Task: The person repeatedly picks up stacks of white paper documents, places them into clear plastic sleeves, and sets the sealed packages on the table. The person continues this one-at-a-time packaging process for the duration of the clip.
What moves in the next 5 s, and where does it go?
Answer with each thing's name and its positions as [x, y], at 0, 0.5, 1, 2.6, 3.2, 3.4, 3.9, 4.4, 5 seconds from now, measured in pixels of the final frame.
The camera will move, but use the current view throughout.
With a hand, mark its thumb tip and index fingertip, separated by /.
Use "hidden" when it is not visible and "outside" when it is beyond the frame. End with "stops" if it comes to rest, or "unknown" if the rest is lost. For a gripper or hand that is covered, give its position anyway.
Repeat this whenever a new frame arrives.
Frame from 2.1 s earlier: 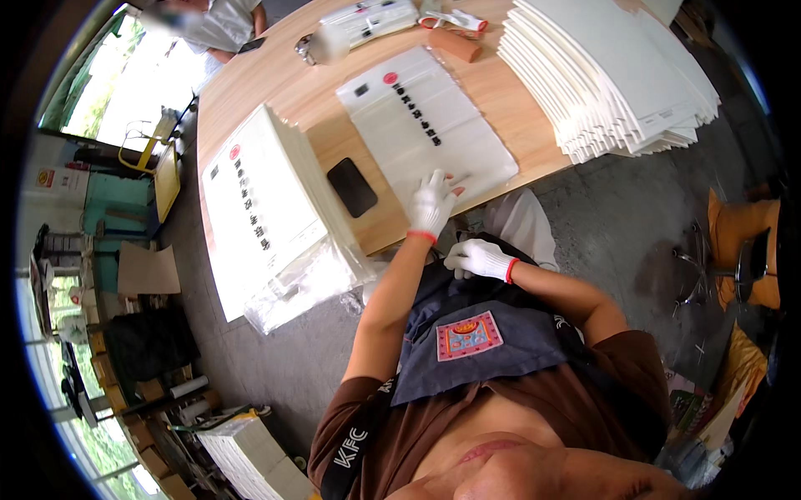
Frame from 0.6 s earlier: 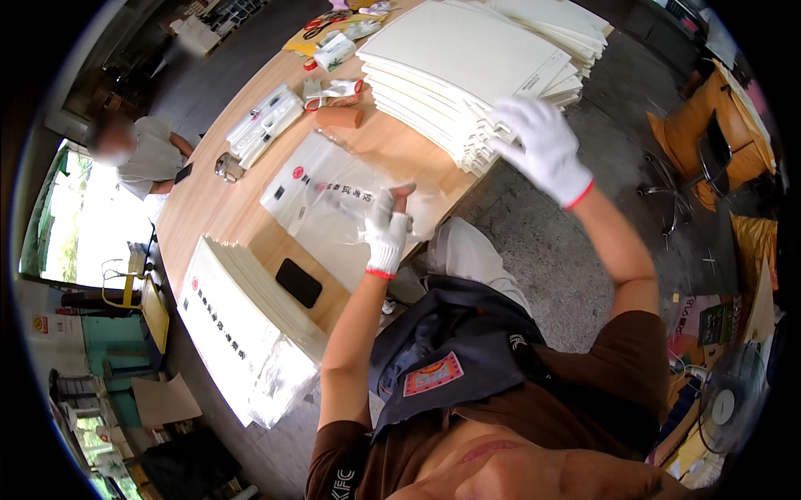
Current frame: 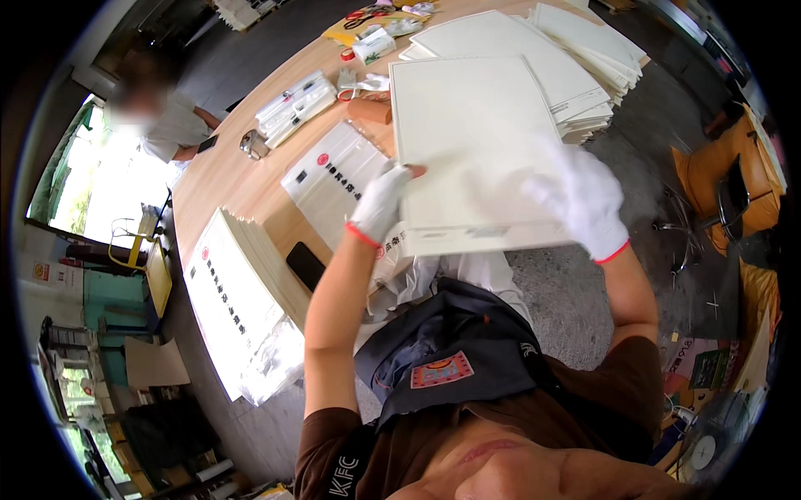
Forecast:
clear printed plastic sleeve: [386, 244] [400, 221] [344, 254] [388, 270] [400, 267] [402, 265] [384, 265] [392, 270] [382, 260]
white paper document: [476, 150] [462, 163] [443, 256] [396, 269] [405, 266] [407, 264] [390, 264] [396, 267] [386, 254]
left hand: [409, 169]/[422, 167] [412, 221]/[400, 189] [418, 301]/[421, 283] [396, 355]/[387, 360] [395, 353]/[380, 332] [397, 352]/[382, 331] [381, 341]/[375, 344] [395, 356]/[390, 359] [377, 323]/[370, 325]
right hand: [531, 198]/[545, 155] [481, 214]/[484, 197] [467, 258]/[463, 252] [488, 306]/[502, 300] [410, 193]/[419, 183] [400, 167]/[402, 169] [412, 309]/[396, 278] [466, 324]/[455, 292] [429, 311]/[415, 288]

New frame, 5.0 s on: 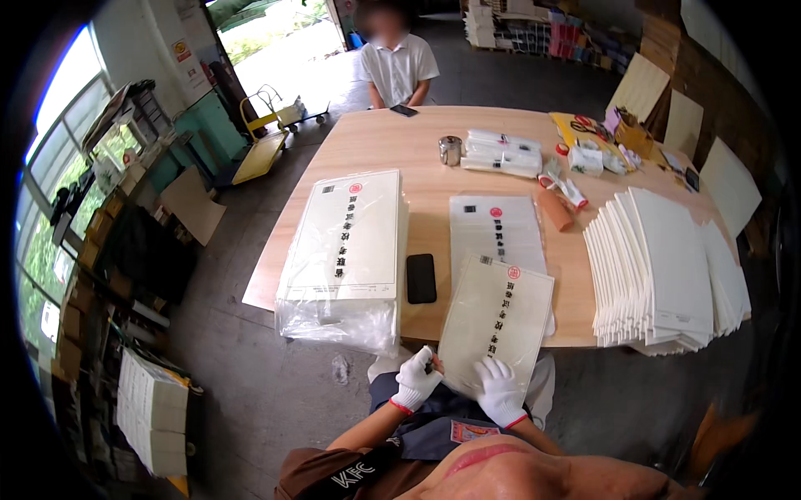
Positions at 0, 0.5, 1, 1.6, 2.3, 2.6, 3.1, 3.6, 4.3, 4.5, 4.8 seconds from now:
clear printed plastic sleeve: [497, 327] [489, 353] [499, 302] [494, 311] [341, 248] stops
white paper document: [497, 325] [489, 349] [500, 294] [495, 302] [343, 239] stops
clear printed plastic sleeve: [499, 244] [499, 244] [499, 244] [499, 244] [499, 244] [499, 244] [504, 265] [520, 270] [546, 297] [545, 291] [559, 288]
left hand: [437, 367]/[432, 364] [421, 431]/[420, 426] [424, 394]/[425, 389] [456, 326]/[455, 322] [282, 314]/[291, 315] [430, 348]/[430, 344] [502, 308]/[502, 310] [504, 242]/[507, 229] [547, 350]/[565, 344] [546, 321]/[553, 315] [597, 312]/[603, 305]
right hand: [479, 390]/[486, 365] [526, 427]/[534, 433] [538, 409]/[539, 416] [533, 365]/[520, 361] [377, 300]/[405, 306] [442, 381]/[451, 381] [499, 382]/[497, 388] [526, 312]/[528, 319] [518, 337]/[520, 331] [614, 335]/[627, 320] [657, 324]/[659, 321]

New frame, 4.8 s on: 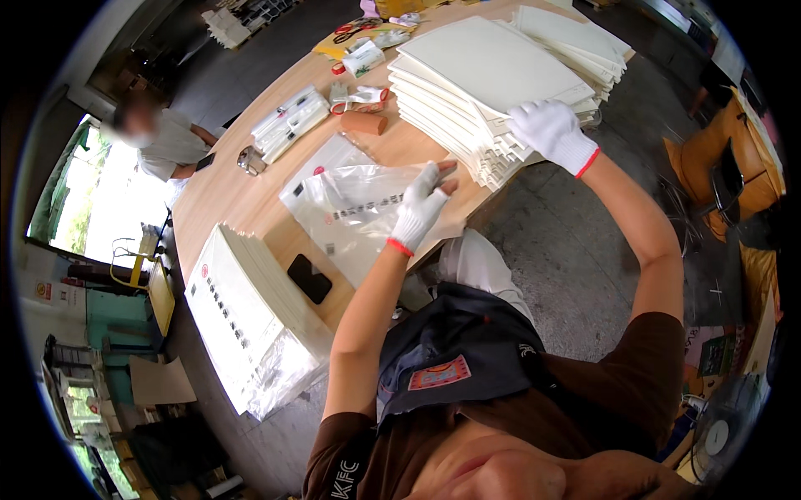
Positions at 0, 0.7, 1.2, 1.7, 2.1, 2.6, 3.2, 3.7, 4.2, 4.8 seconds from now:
clear printed plastic sleeve: [373, 206] [383, 236] [330, 253] [318, 240] [352, 267] [374, 294] [366, 267] [264, 301] [226, 327] [227, 327]
white paper document: [494, 69] [448, 140] [423, 249] [379, 223] [380, 274] [388, 290] [370, 255] [267, 283] [223, 318] [222, 320]
left hand: [448, 180]/[451, 167] [458, 246]/[444, 202] [398, 268]/[394, 233] [446, 257]/[460, 221] [424, 311]/[427, 298] [407, 381]/[400, 387] [384, 354]/[376, 352] [296, 376]/[297, 380] [266, 406]/[264, 398] [396, 247]/[392, 249]
right hand: [520, 137]/[520, 132] [457, 218]/[466, 193] [468, 264]/[478, 250] [410, 249]/[407, 242] [452, 266]/[447, 249] [491, 319]/[502, 317] [478, 275]/[478, 277] [362, 299]/[356, 305] [289, 337]/[292, 332] [436, 295]/[433, 293]

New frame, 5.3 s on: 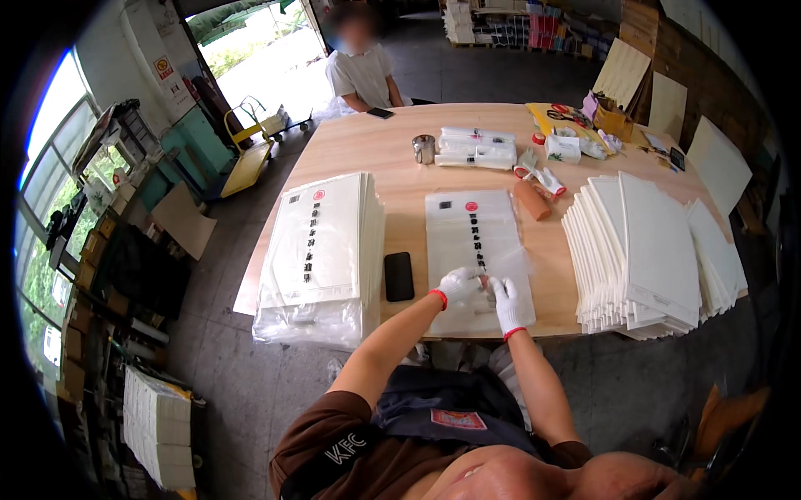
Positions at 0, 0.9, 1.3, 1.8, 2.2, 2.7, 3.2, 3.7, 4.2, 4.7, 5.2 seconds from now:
clear printed plastic sleeve: [479, 259] [489, 266] [490, 278] [516, 278] [510, 273] [481, 258] [493, 288] [465, 269] [468, 294] [454, 324] [460, 305]
white paper document: [658, 244] [658, 244] [658, 244] [658, 244] [659, 251] [583, 299] [558, 290] [506, 331] [476, 309] [455, 334] [462, 299]
left hand: [477, 277]/[479, 278] [475, 257]/[476, 260] [515, 297]/[526, 290] [508, 309]/[515, 298] [574, 298]/[586, 286] [542, 296]/[546, 280] [481, 238]/[495, 229] [474, 358]/[487, 347] [500, 343]/[507, 335] [402, 383]/[394, 384] [402, 383]/[398, 382]
right hand: [491, 282]/[493, 282] [513, 288]/[516, 295] [513, 297]/[508, 291] [549, 322]/[556, 320] [640, 294]/[640, 294] [620, 344]/[612, 331] [569, 346]/[575, 339] [529, 336]/[521, 335] [488, 356]/[495, 336] [502, 390]/[511, 394] [504, 395]/[511, 401]

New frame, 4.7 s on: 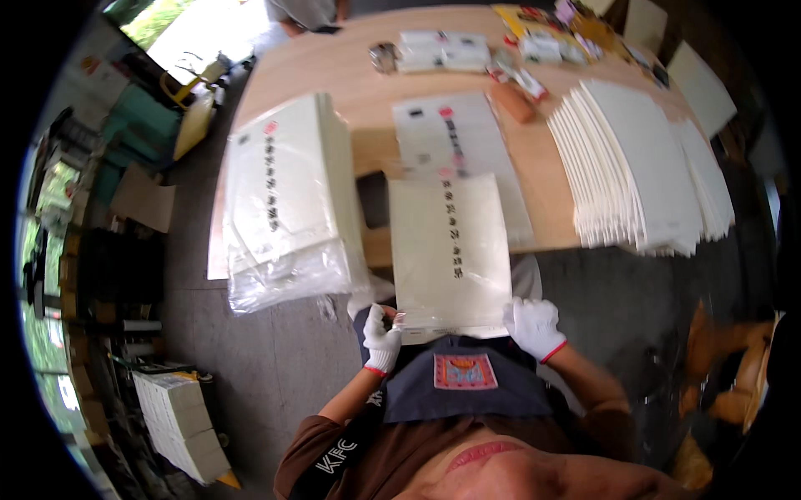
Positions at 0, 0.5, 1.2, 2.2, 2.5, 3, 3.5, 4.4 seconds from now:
clear printed plastic sleeve: [451, 247] [453, 223] [360, 191] [272, 187] stops
white paper document: [451, 256] [453, 216] [357, 175] [272, 177] stops
clear printed plastic sleeve: [459, 156] [459, 156] [459, 156] [461, 181] [462, 180] [471, 186] [491, 212] [489, 178]
white paper document: [641, 156] [641, 156] [641, 156] [641, 156] [641, 156] [641, 156] [641, 156] [657, 162]
left hand: [401, 316]/[393, 319] [400, 316]/[396, 316] [311, 287]/[314, 286] [510, 251]/[518, 235] [496, 246]/[496, 245] [474, 196]/[474, 192] [549, 267]/[571, 255] [577, 220]/[581, 212]
right hand: [508, 313]/[518, 316] [509, 317]/[517, 323] [414, 252]/[404, 260] [490, 310]/[485, 306] [501, 289]/[495, 287] [510, 244]/[514, 241] [486, 222]/[495, 197] [649, 233]/[654, 228]

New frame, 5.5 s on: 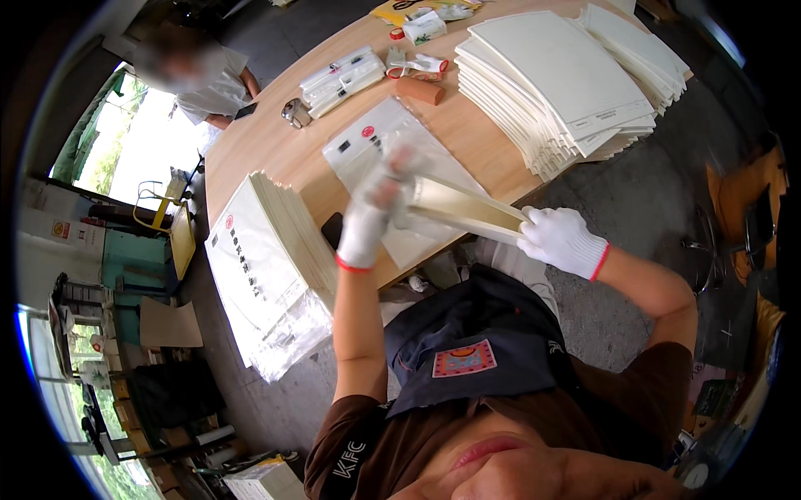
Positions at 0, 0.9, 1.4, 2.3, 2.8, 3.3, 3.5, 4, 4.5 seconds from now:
clear printed plastic sleeve: [407, 187] [408, 230] [435, 264] [413, 222] [238, 270] [244, 276] stops
white paper document: [466, 210] [414, 238] [431, 257] [407, 214] [232, 260] [240, 268] stops
left hand: [397, 181]/[407, 148] [470, 274]/[470, 270] [432, 362]/[423, 367] [386, 273]/[385, 269] [222, 354]/[236, 353] [410, 282]/[407, 280] [445, 225]/[437, 219] [436, 210]/[437, 216] [388, 183]/[389, 177]
right hand: [527, 243]/[533, 232] [490, 253]/[488, 233] [528, 321]/[537, 321] [505, 252]/[500, 258] [293, 259]/[319, 258] [421, 311]/[433, 307] [455, 291]/[464, 291] [459, 257]/[464, 263] [447, 203]/[456, 201]

